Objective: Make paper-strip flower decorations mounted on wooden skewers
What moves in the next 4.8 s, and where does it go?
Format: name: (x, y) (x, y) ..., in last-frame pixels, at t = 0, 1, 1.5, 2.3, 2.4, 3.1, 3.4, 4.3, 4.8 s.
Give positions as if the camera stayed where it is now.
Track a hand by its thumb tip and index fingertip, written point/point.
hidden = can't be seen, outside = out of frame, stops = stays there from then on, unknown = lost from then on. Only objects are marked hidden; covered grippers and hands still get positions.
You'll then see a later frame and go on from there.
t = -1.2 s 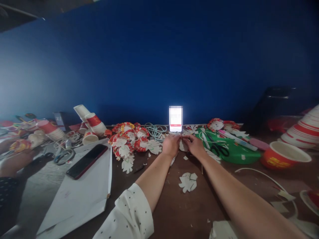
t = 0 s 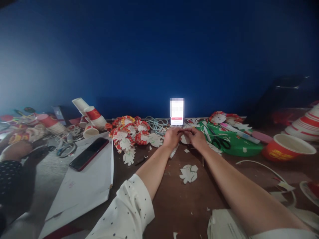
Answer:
left hand: (182, 133)/(184, 131) (182, 134)/(185, 130) (182, 132)/(184, 131) (183, 128)/(181, 124) (187, 131)/(183, 126) (184, 129)/(186, 131) (184, 129)/(184, 133) (182, 131)/(185, 130) (183, 133)/(185, 130)

